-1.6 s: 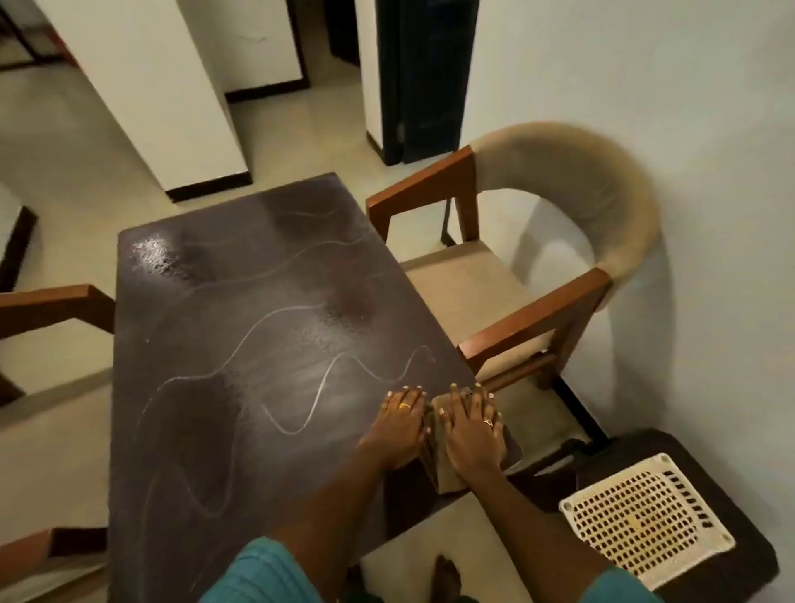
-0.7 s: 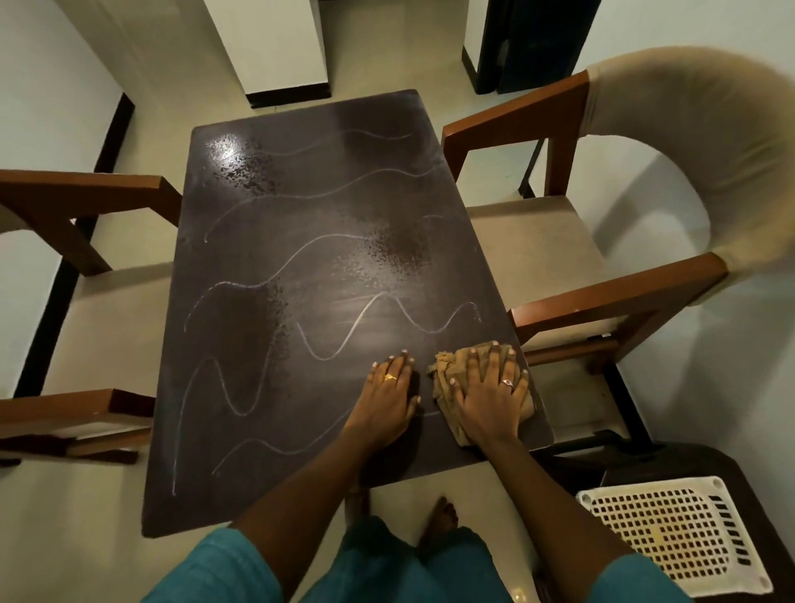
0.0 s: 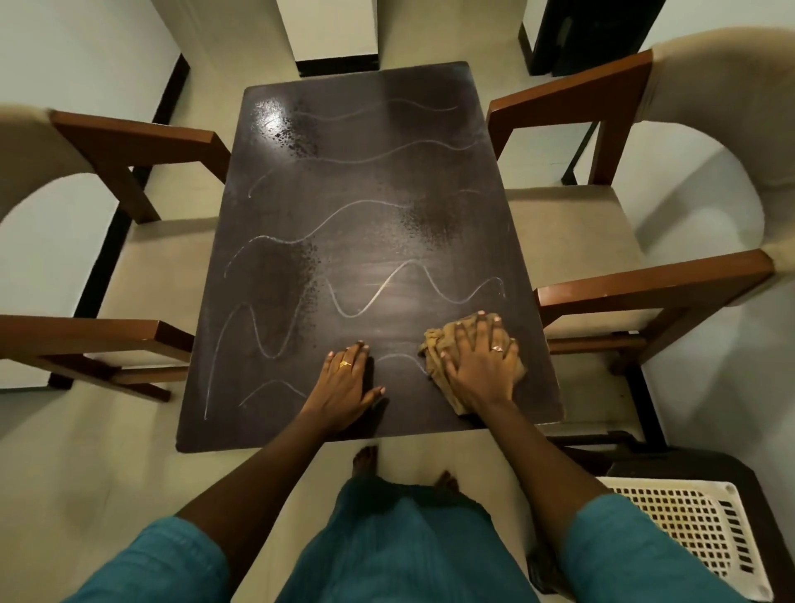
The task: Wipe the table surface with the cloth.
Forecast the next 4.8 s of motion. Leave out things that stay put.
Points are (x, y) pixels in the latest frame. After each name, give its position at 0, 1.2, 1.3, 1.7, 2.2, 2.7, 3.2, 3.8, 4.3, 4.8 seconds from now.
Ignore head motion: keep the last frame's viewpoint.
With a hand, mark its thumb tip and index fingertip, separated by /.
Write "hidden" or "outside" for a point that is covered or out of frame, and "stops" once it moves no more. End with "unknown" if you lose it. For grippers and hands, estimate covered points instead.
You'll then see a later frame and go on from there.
brown cleaning cloth: (470, 362) (519, 373) (511, 369) (412, 383) (409, 347) (403, 364) (309, 390) (280, 377) (284, 371) (214, 416)
left hand: (384, 386)/(366, 341) (292, 380)/(280, 347) (286, 385)/(273, 354) (283, 383)/(273, 352) (254, 384)/(244, 358) (219, 383)/(203, 357) (195, 394)/(187, 377) (163, 422)/(176, 395) (170, 418)/(180, 395) (168, 428)/(183, 403)
right hand: (444, 353)/(460, 325) (496, 364)/(521, 335) (484, 355)/(508, 333) (392, 380)/(404, 352) (384, 340)/(399, 317) (382, 359)/(395, 333) (286, 398)/(302, 367) (248, 379)/(266, 347) (265, 375)/(271, 347) (195, 447)/(194, 418)

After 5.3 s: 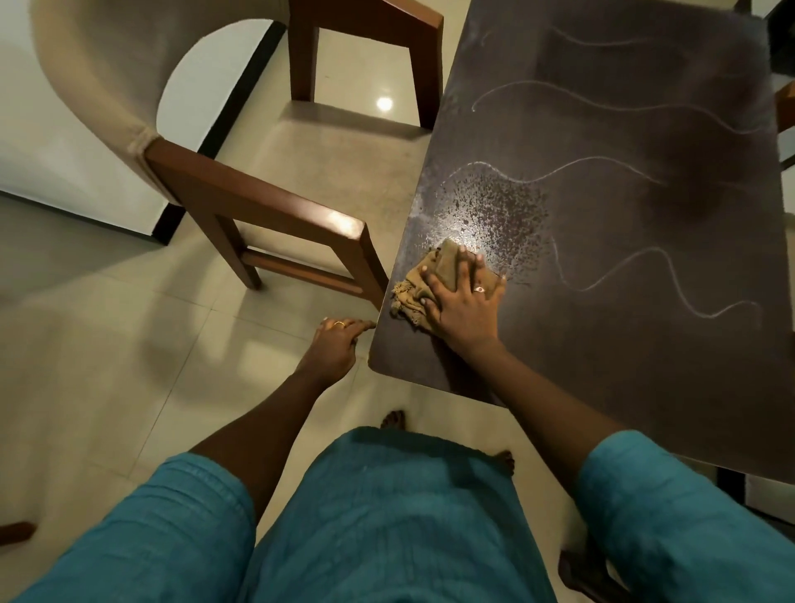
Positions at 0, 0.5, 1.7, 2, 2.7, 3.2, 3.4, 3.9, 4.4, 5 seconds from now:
brown cleaning cloth: (443, 287) (420, 344) (434, 228) (462, 189) (438, 188) (484, 167) (459, 186) (474, 163) (453, 235) (470, 229)
left hand: (350, 336)/(370, 319) (363, 330)/(375, 312) (404, 232)/(403, 217) (396, 233)/(398, 213) (402, 238)/(402, 229) (402, 241)/(404, 232) stops
right hand: (422, 297)/(426, 265) (408, 367)/(394, 336) (416, 239)/(413, 221) (445, 198)/(447, 174) (418, 198)/(418, 176) (465, 175)/(475, 153) (436, 202)/(443, 179) (454, 169)/(467, 144) (439, 256)/(439, 241) (449, 242)/(451, 220)

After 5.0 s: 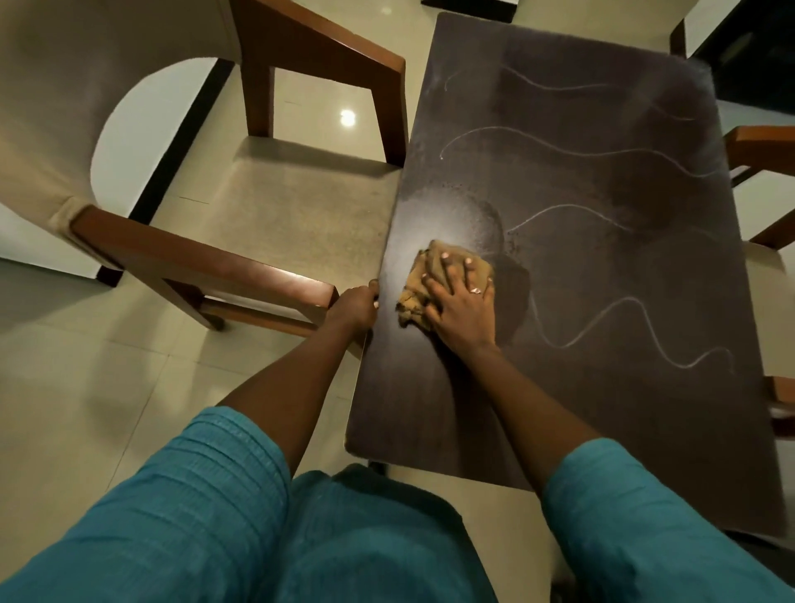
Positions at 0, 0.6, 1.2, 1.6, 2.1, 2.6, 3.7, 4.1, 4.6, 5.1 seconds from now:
brown cleaning cloth: (446, 286) (485, 316) (423, 422) (466, 426) (469, 444) (674, 468) (554, 396) (638, 417) (517, 394) (599, 334)
left hand: (379, 305)/(378, 294) (349, 353)/(359, 341) (326, 418)/(340, 390) (354, 421)/(355, 392) (391, 446)/(381, 411) (460, 415)/(456, 378) (486, 390)/(468, 362) (478, 388)/(461, 362) (473, 372)/(454, 348) (492, 338)/(473, 314)
right hand: (425, 302)/(426, 276) (459, 328)/(464, 304) (405, 451)/(411, 429) (431, 440)/(442, 415) (446, 457)/(453, 437) (653, 464)/(684, 438) (527, 404)/(529, 370) (606, 421)/(617, 393) (483, 416)/(476, 400) (573, 338)/(578, 312)

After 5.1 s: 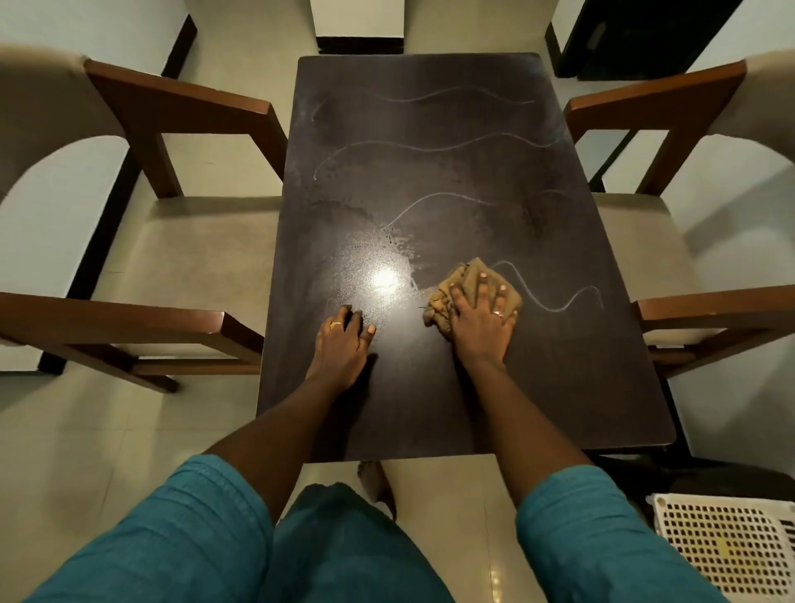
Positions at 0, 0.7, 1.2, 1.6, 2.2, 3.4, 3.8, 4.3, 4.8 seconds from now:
brown cleaning cloth: (473, 300) (402, 288) (447, 221) (412, 254) (499, 196) (565, 214) (484, 223) (561, 258) (548, 270)
left hand: (370, 324)/(357, 308) (356, 295)/(346, 285) (362, 275)/(349, 267) (371, 271)/(356, 262) (369, 260)/(359, 251) (391, 261)/(379, 254) (418, 263)/(405, 251) (448, 259)/(435, 245) (483, 275)/(470, 257)
right hand: (450, 308)/(454, 285) (379, 304)/(377, 286) (429, 231)/(430, 210) (391, 270)/(390, 245) (482, 205)/(487, 187) (544, 221)/(551, 198) (460, 237)/(457, 218) (540, 273)/(541, 249) (520, 285)/(522, 260)

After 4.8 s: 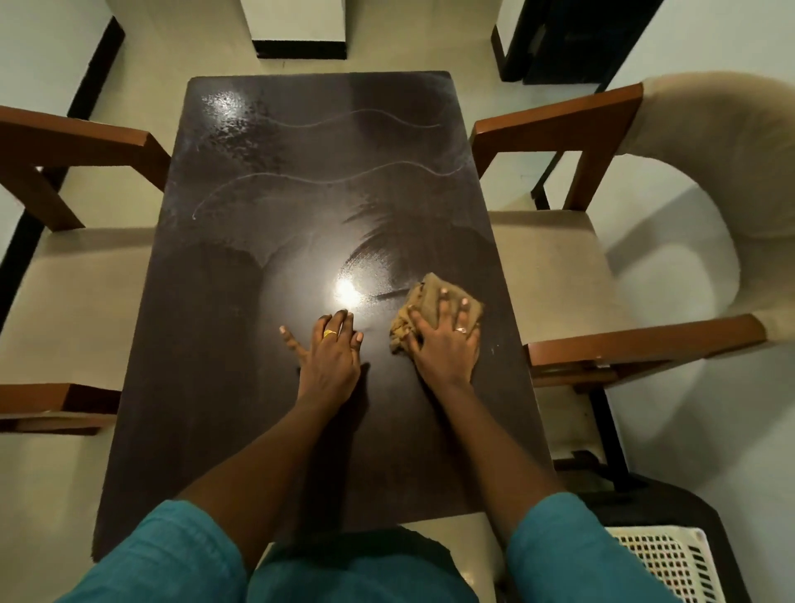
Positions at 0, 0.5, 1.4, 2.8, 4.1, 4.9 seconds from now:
brown cleaning cloth: (436, 316) (481, 362) (472, 242) (501, 459) (291, 443) (176, 279)
left hand: (356, 332)/(348, 309) (399, 335)/(394, 310) (338, 344)/(322, 319) (244, 474)/(243, 441) (147, 442)/(132, 422) (121, 296)/(129, 287)
right hand: (407, 334)/(412, 305) (453, 381)/(464, 351) (453, 250)/(462, 228) (482, 438)/(513, 404) (248, 466)/(256, 419) (135, 291)/(142, 266)

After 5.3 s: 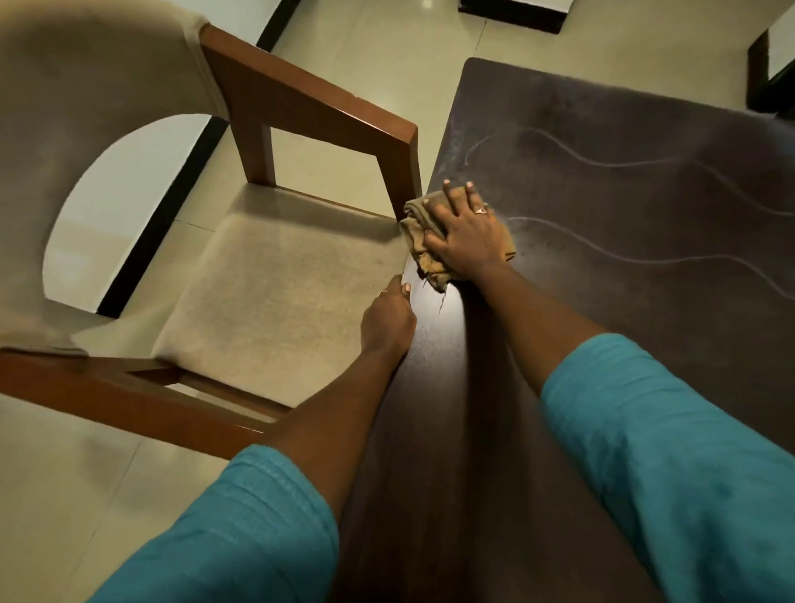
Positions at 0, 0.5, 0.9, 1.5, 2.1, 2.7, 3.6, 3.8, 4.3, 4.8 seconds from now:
brown cleaning cloth: (456, 236) (512, 221) (521, 269) (572, 252) (584, 338) (490, 389) outside outside (701, 336) (787, 296)
left hand: (402, 284)/(401, 280) (403, 287)/(399, 280) (402, 285)/(397, 279) (400, 291)/(399, 265) (415, 299)/(425, 277) (422, 304)/(426, 286) (562, 348)/(557, 320) (581, 344)/(576, 318) (596, 331)/(596, 310) (593, 327)/(593, 306)
right hand: (425, 233)/(431, 202) (479, 211)/(506, 185) (488, 276)/(506, 238) (526, 243)/(564, 213) (543, 340)/(568, 300) (448, 402)/(461, 364) (761, 425)/outside (766, 398)/outside (656, 333)/(678, 296) (750, 288)/(779, 258)

